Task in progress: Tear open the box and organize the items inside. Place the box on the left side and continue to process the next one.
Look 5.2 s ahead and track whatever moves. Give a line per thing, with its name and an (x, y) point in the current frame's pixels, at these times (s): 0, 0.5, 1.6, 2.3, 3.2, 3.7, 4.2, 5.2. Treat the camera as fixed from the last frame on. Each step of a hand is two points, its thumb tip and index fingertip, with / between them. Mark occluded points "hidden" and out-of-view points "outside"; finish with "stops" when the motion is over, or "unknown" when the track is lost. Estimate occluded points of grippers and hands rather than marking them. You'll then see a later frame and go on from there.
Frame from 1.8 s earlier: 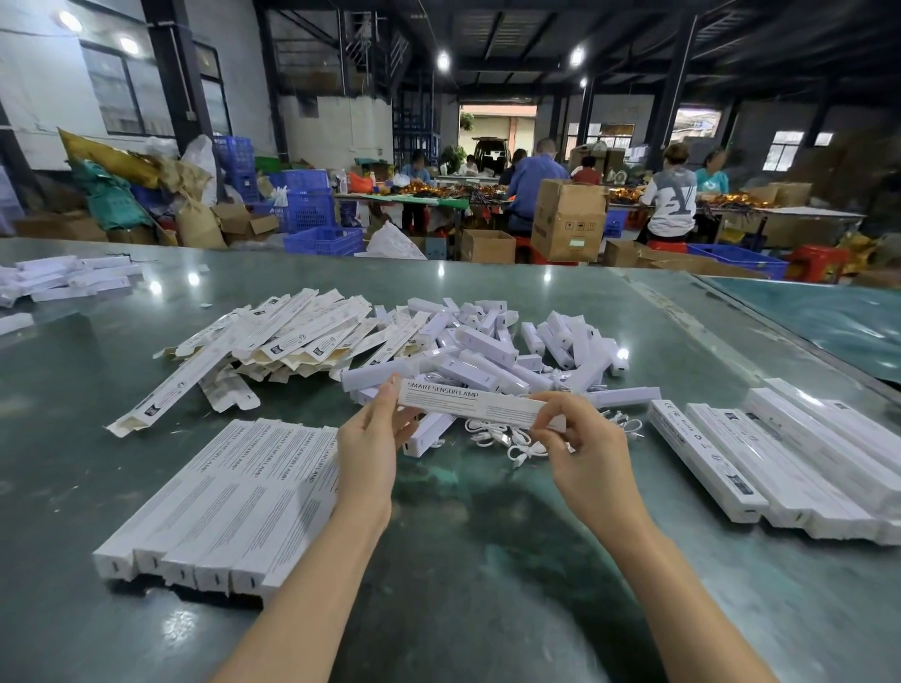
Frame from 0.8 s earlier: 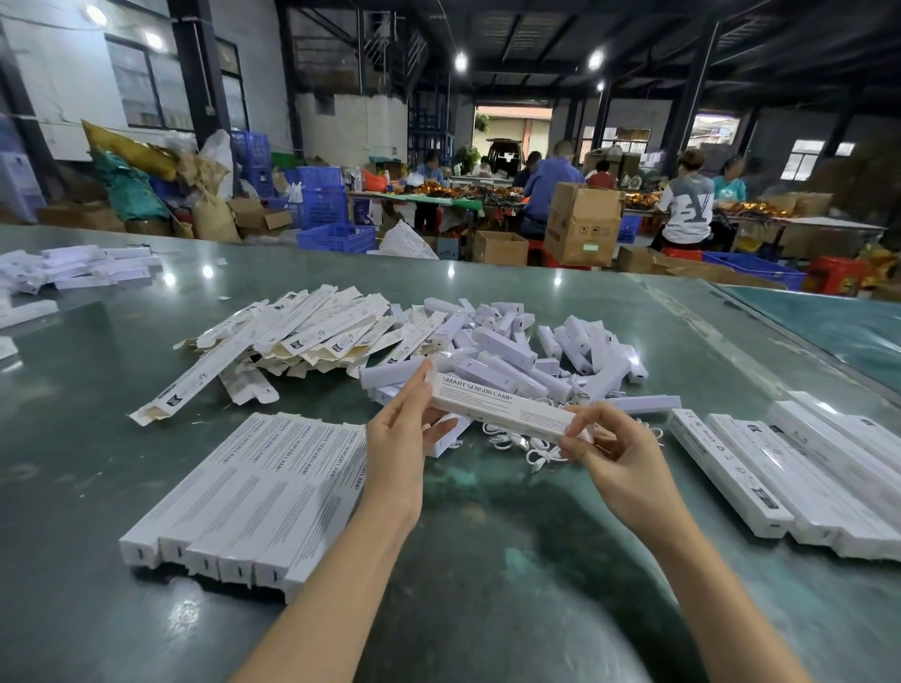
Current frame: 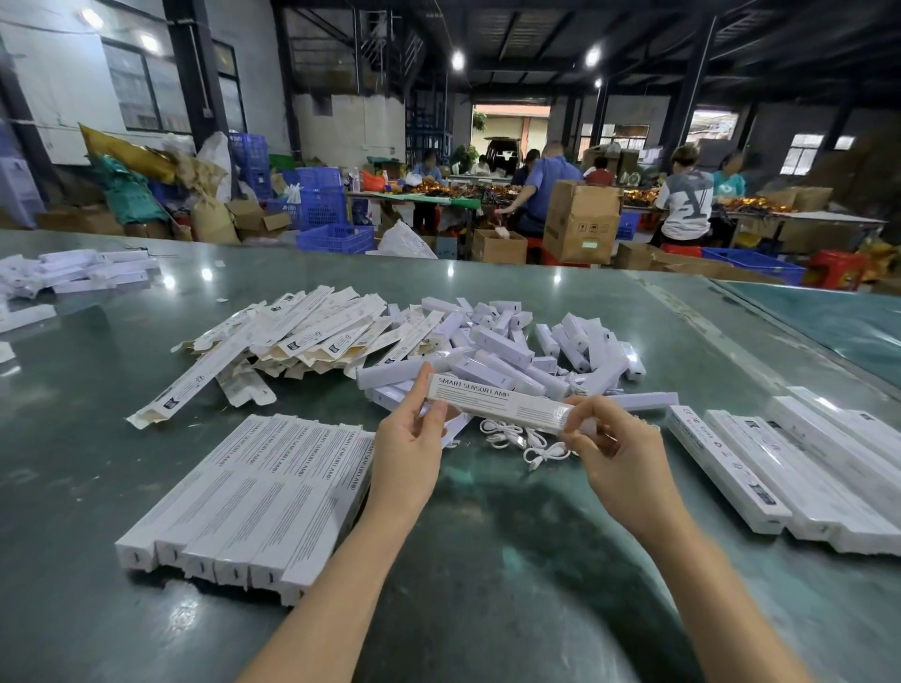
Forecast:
white printed lamp box: (498, 404) (467, 417) (279, 480) (276, 486) (284, 473) stops
white printed lamp box: hidden hidden hidden hidden hidden hidden (383, 344) (513, 418)
left hand: (438, 398)/(427, 360) (431, 388)/(386, 356) (327, 429)/(327, 399) (376, 445)/(324, 393) (474, 442)/(463, 406) (434, 434)/(424, 415) (442, 423)/(445, 397) (504, 446)/(507, 401)
right hand: (564, 438)/(565, 434) (508, 456)/(515, 409) (456, 481)/(453, 431) (464, 479)/(453, 449) (515, 450)/(498, 448) (344, 361)/(368, 362) (376, 345)/(387, 328) (567, 444)/(535, 389)

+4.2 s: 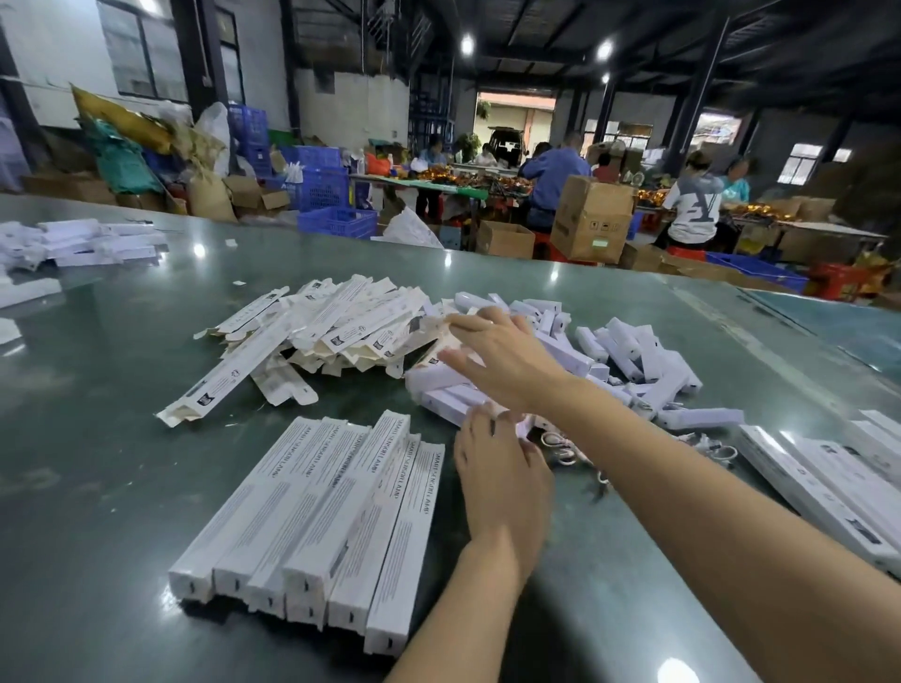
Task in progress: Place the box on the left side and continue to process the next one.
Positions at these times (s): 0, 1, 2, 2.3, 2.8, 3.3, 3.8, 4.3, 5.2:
white printed lamp box: (442, 346) (593, 437) (537, 390) (541, 388) (533, 385) (540, 383) (540, 381) (581, 400) (554, 390)
left hand: (509, 437)/(508, 407) (584, 467)/(591, 419) (539, 395)/(552, 401) (551, 396)/(566, 402) (542, 395)/(556, 397) (545, 397)/(559, 398) (557, 398)/(562, 395) (529, 410)/(540, 369) (581, 409)/(586, 429)
right hand: (439, 348)/(443, 329) (649, 468)/(616, 406) (611, 448)/(629, 444) (620, 450)/(626, 453) (614, 436)/(600, 427) (619, 448)/(603, 435) (618, 449)/(605, 437) (605, 446)/(675, 358) (581, 471)/(599, 417)

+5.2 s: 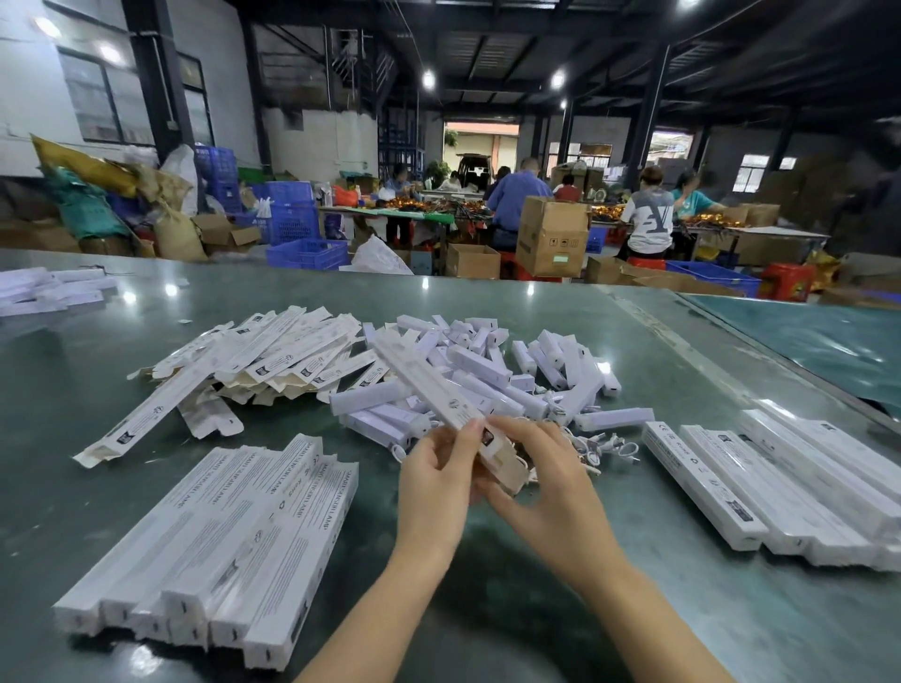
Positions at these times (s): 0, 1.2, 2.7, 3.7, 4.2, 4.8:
white printed lamp box: (448, 403) (398, 389) (411, 401) (405, 403) (407, 412) (415, 404)
white bar-shaped sensor lamp: hidden (530, 435) (536, 432) (538, 444) (512, 431) hidden
left hand: (472, 418)/(482, 437) (422, 403)/(441, 414) (455, 420)/(463, 427) (460, 424)/(456, 400) (457, 424)/(466, 409) (453, 415)/(475, 418)
right hand: (474, 477)/(486, 424) (487, 432)/(518, 421) (492, 432)/(509, 413) (567, 403)/(565, 445) (544, 401)/(502, 416) (478, 443)/(458, 455)

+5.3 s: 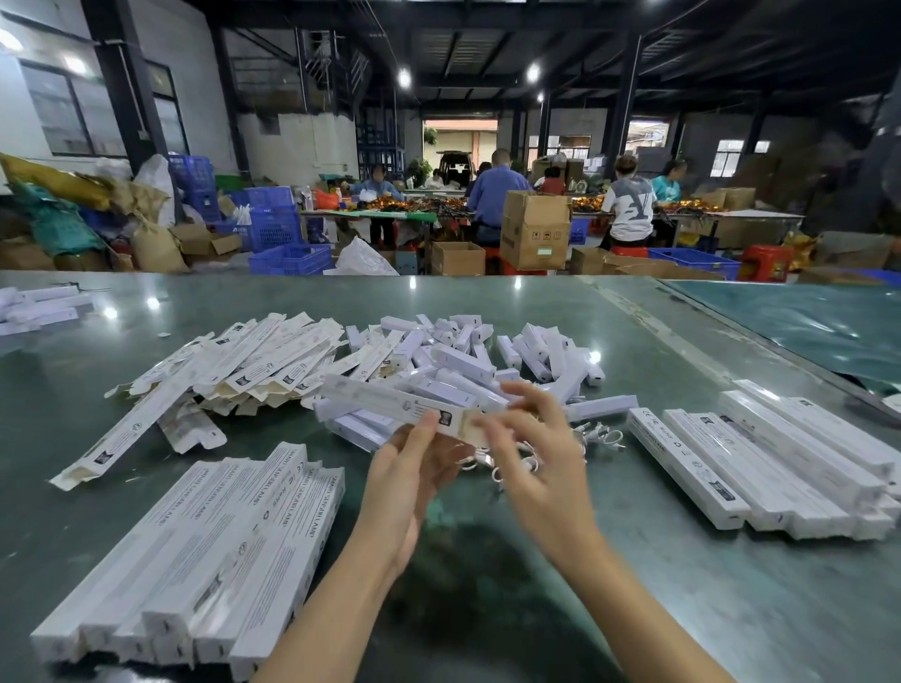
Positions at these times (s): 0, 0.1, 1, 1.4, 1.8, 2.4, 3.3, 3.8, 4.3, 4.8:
white printed lamp box: (398, 406) (372, 408) (367, 405) (352, 405) (356, 394) (359, 410) (399, 418) (394, 419) (408, 423) (407, 423)
coiled white USB cable: hidden hidden (470, 433) (431, 458) (439, 452) (453, 423) (481, 428) hidden hidden hidden
left hand: (436, 414)/(454, 420) (417, 410)/(430, 419) (389, 398)/(413, 401) (364, 399)/(390, 392) (361, 391)/(394, 389) (393, 409)/(412, 405) (449, 428)/(463, 422) (441, 419)/(460, 418) (450, 424)/(477, 427) (448, 424)/(476, 430)
right hand: (481, 420)/(468, 422) (537, 388)/(526, 399) (488, 431)/(479, 421) (455, 462)/(456, 470) (462, 458)/(464, 468) (472, 435)/(472, 441) (475, 433)/(472, 426) (480, 441)/(465, 415) (482, 438)/(475, 426) (478, 437)/(470, 423)

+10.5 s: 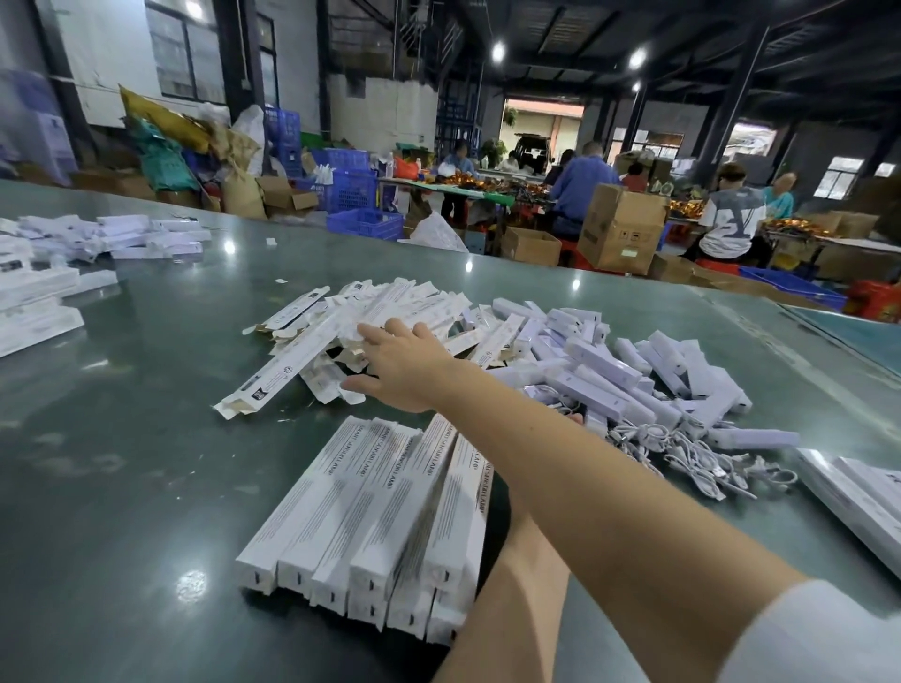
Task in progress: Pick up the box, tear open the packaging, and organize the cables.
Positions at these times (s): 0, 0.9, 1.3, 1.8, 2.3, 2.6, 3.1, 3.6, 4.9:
white printed lamp box: (383, 338) (554, 412) (653, 486) (637, 427) (593, 416) (592, 414) (590, 412) (602, 413) (662, 422)
right hand: (343, 376)/(365, 355) (636, 506)/(623, 521) (708, 477)/(703, 398) (648, 484)/(680, 462) (677, 474)/(688, 475) (680, 473)/(684, 469) (684, 468)/(650, 447) (683, 482)/(660, 460) (685, 478)/(702, 448)

